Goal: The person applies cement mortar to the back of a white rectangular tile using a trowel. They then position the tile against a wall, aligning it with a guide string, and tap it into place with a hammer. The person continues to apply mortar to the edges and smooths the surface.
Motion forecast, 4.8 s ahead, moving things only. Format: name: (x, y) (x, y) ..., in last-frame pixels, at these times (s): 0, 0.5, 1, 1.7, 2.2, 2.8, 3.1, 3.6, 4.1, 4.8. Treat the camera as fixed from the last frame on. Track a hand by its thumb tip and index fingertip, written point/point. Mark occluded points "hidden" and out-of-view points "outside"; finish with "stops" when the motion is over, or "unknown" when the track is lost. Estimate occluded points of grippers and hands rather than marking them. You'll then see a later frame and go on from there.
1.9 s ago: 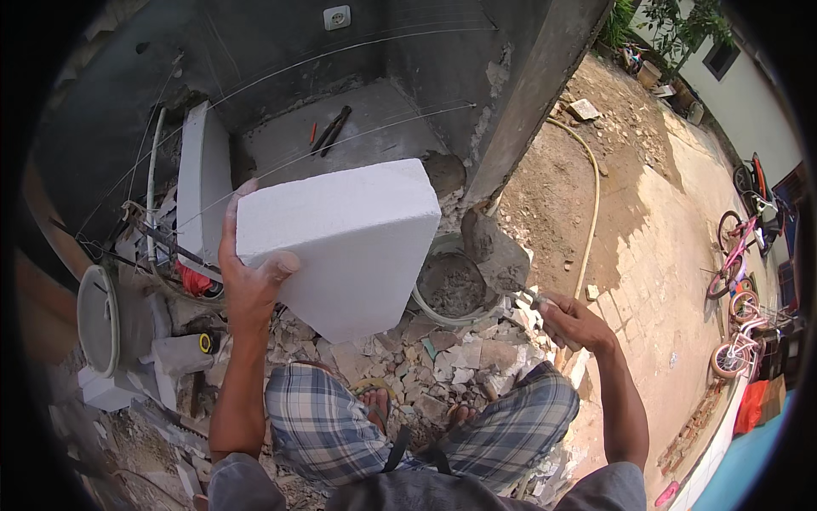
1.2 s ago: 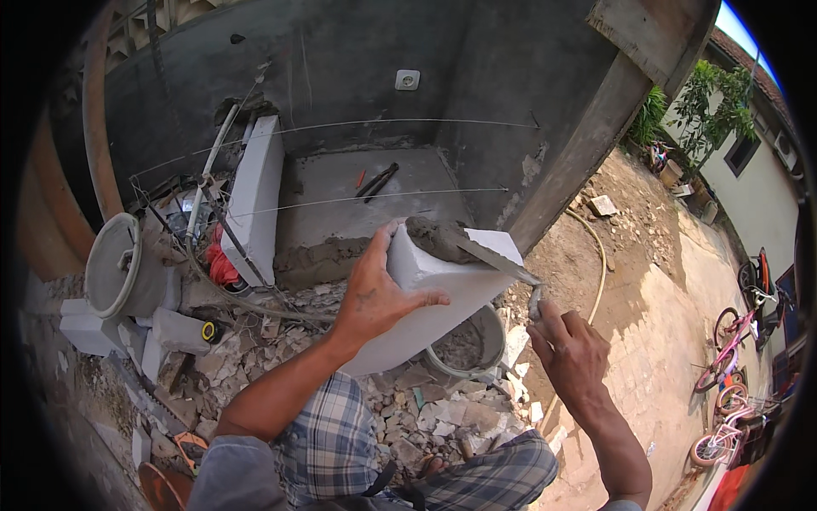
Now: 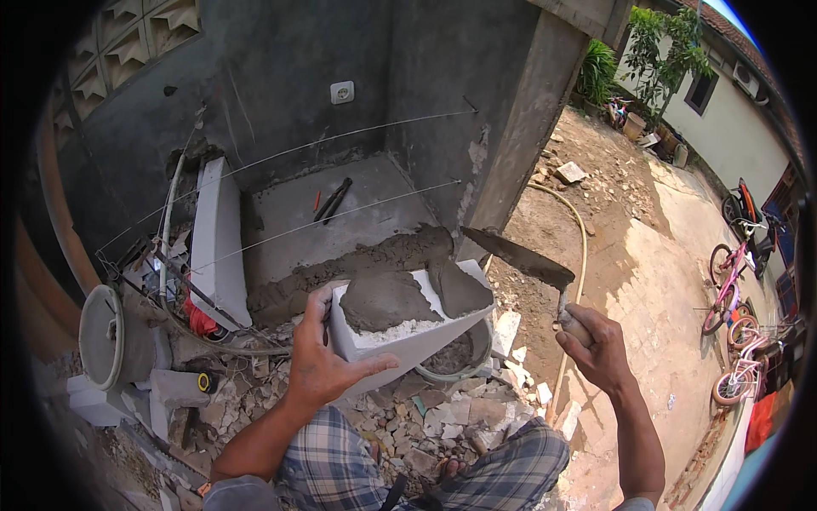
white rectangular concrete block: (406, 326) (409, 406) (400, 394) (391, 331) (385, 318) (387, 312) (376, 319) (393, 310) (385, 319) (355, 322)
metal trowel with wooden handle: (534, 266) (505, 347) (533, 362) (519, 325) (459, 388) (504, 361) (462, 300) (489, 368) (501, 314) (413, 340)
left hand: (398, 365)/(343, 287) (370, 446)/(341, 374) (361, 442)/(317, 356) (380, 378)/(322, 303) (387, 360)/(324, 290) (405, 344)/(346, 279) (407, 349)/(348, 283) (403, 348)/(359, 281) (412, 356)/(361, 288) (366, 349)/(318, 292)
right hand: (558, 339)/(566, 312) (566, 361)/(572, 342) (552, 412)/(562, 382) (544, 408)/(559, 375) (506, 451)/(518, 419) (526, 426)/(539, 401) (530, 368)/(531, 337) (566, 416)/(561, 393) (554, 406)/(563, 365) (484, 384)/(451, 399)

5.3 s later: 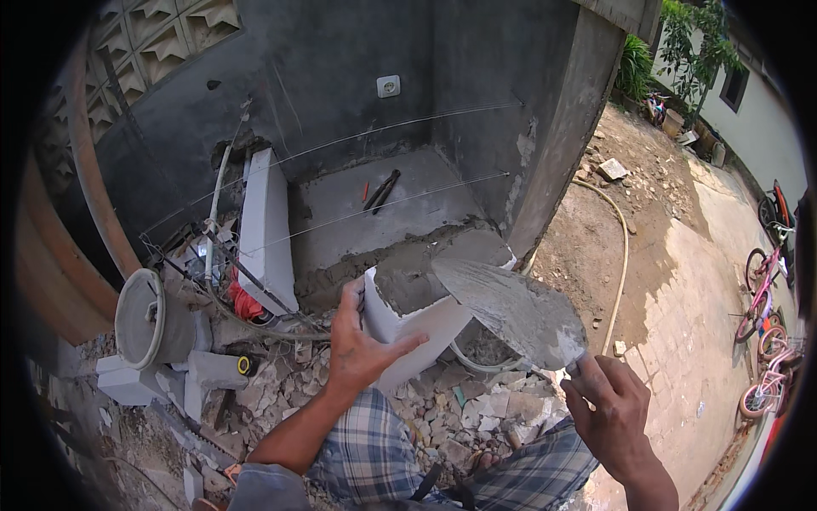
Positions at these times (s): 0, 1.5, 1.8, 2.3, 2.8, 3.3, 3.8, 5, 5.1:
white rectangular concrete block: (421, 307) (404, 303) (415, 296) (419, 298) (410, 299) (409, 303) (399, 316) (320, 333) (315, 335)
metal trowel with wooden handle: (526, 317) (484, 340) (517, 336) (514, 338) (499, 338) (510, 271) (445, 315) (499, 319) (499, 319)
left hand: (423, 338)/(374, 280) (375, 351)/(309, 291) (397, 339)/(351, 276) (396, 335)/(347, 269) (389, 343)/(341, 283) (410, 335)/(363, 273) (404, 333)/(360, 274) (261, 379)/(240, 337) (253, 382)/(233, 340)
right hand: (563, 390)/(576, 353) (501, 357)/(510, 361) (551, 354)/(543, 362) (529, 366)/(530, 365) (511, 364)/(499, 372) (533, 355)/(548, 324) (502, 377)/(504, 346) (517, 345)/(521, 345) (513, 346)/(516, 347)

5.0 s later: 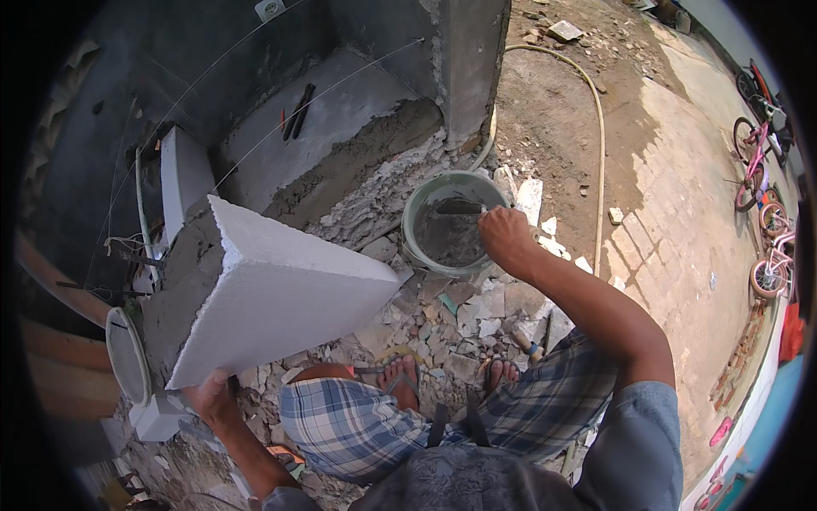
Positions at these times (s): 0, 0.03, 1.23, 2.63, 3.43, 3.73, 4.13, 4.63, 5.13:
white rectangular concrete block: (262, 294) (259, 298) (231, 332) (233, 331) (236, 331) (240, 335) (238, 341) (240, 335) (251, 341)
metal trowel with wooden handle: (462, 208) (462, 208) (360, 265) (247, 291) (296, 327) (229, 294) (251, 313) (300, 301) (480, 201)
left hand: (218, 371)/(192, 335) (215, 377)/(189, 341) (193, 407)/(172, 372) (214, 402)/(188, 366) (218, 406)/(195, 370) (216, 406)/(192, 371) (217, 412)/(191, 379) (212, 411)/(184, 380) (206, 418)/(184, 390)
right hand: (491, 234)/(496, 232) (487, 236)/(492, 237) (388, 334)/(392, 312) (321, 379)/(315, 338) (342, 387)/(339, 353) (308, 364)/(300, 328) (322, 377)/(317, 346) (358, 363)/(356, 336) (514, 225)/(517, 220)

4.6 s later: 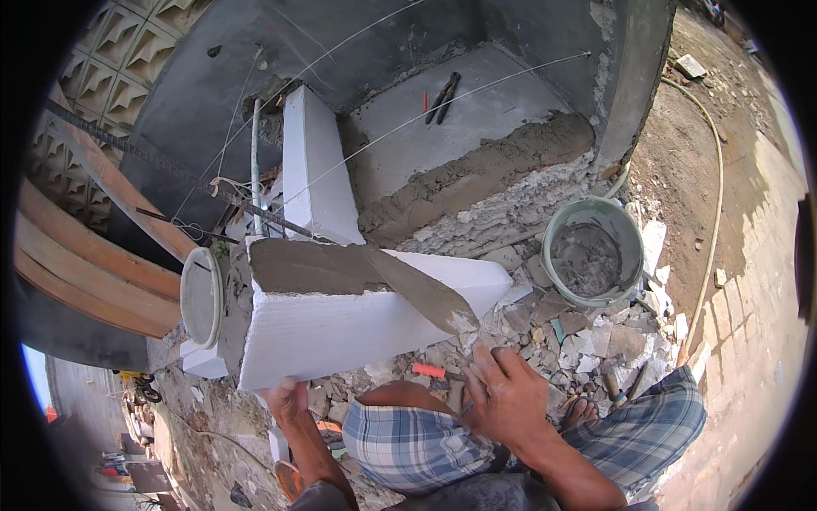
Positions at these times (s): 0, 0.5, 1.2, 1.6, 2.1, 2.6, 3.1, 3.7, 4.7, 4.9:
white rectangular concrete block: (345, 313) (351, 320) (350, 319) (346, 324) (339, 332) (339, 329) (336, 328) (338, 329) (350, 328) (349, 330)
metal trowel with wooden handle: (431, 298) (620, 237) (596, 273) (542, 280) (535, 305) (528, 295) (516, 307) (517, 285) (582, 266) (593, 277)
left hand: (289, 383)/(265, 341) (276, 385)/(259, 348) (274, 387)/(258, 352) (266, 396)/(259, 363) (262, 401)/(255, 371) (262, 399)/(255, 369) (258, 396)/(253, 367) (258, 396)/(252, 367) (271, 397)/(260, 365) (273, 399)/(260, 365)
right hand: (474, 376)/(482, 348) (646, 269)/(649, 265) (631, 288)/(630, 298) (567, 335)/(568, 328) (541, 360)/(551, 345) (536, 343)/(543, 328) (527, 357)/(536, 340) (517, 340)/(527, 328) (605, 285)/(610, 287) (627, 288)/(632, 298)

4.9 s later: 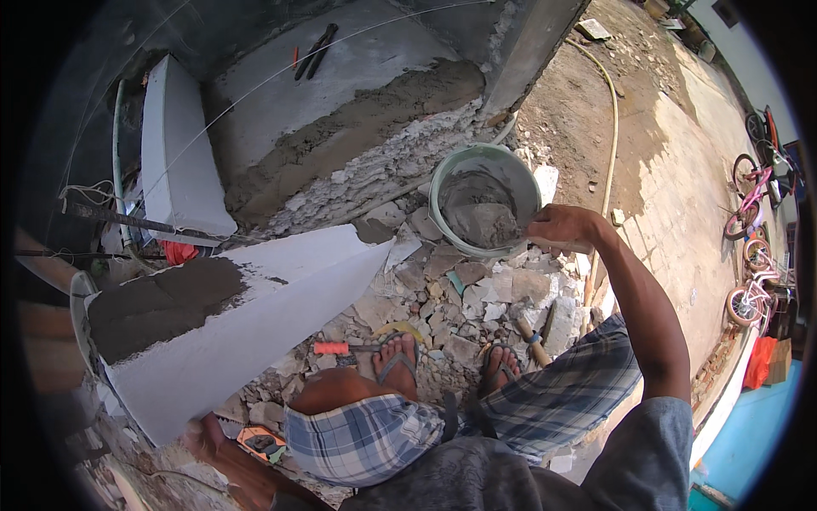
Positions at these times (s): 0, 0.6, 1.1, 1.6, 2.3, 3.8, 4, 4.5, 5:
white rectangular concrete block: (239, 322) (238, 316) (233, 315) (227, 312) (233, 305) (241, 330) (245, 321) (254, 315) (252, 317)
metal trowel with wooden handle: (492, 226) (496, 224) (459, 227) (386, 261) (408, 224) (388, 276) (378, 254) (509, 187) (494, 224)
left hand: (189, 423)/(165, 387) (187, 420)/(164, 383) (191, 420)/(161, 379) (185, 417)/(161, 379) (185, 417)/(156, 377) (185, 440)/(169, 401) (188, 426)/(165, 383) stops
right hand: (530, 236)/(536, 245) (526, 258)/(521, 272) (480, 297)/(480, 282) (424, 326)/(430, 302) (425, 277)/(432, 259) (420, 343)/(426, 317) (398, 326)/(408, 303) (534, 231)/(540, 227) (516, 229)/(530, 240)

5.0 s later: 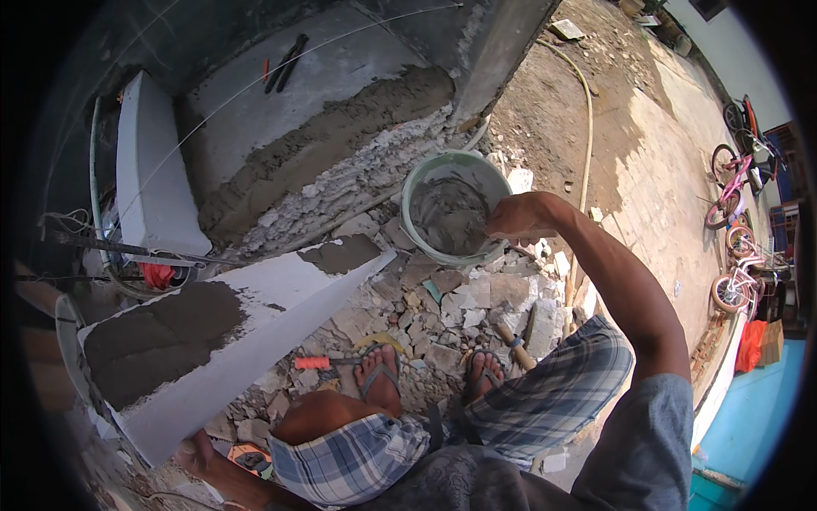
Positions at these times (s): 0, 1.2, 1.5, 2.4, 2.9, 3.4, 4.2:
white rectangular concrete block: (232, 336) (221, 329) (223, 317) (226, 334) (225, 334) (223, 341) (220, 339)
metal trowel with wooden handle: (467, 230) (327, 315) (331, 276) (484, 190) (451, 224) (458, 216) (365, 263)
left hand: (184, 447)/(157, 410) (192, 438)/(154, 390) (190, 431)/(151, 383) (186, 442)/(155, 405) (187, 445)/(161, 411) (195, 445)/(159, 406) (189, 452)/(162, 412)
right hand: (489, 234)/(504, 244) (395, 372)/(395, 341) (382, 349)/(387, 321) (518, 231)/(521, 229) (475, 231)/(483, 232) (512, 260)/(506, 265) (400, 317)/(404, 295)

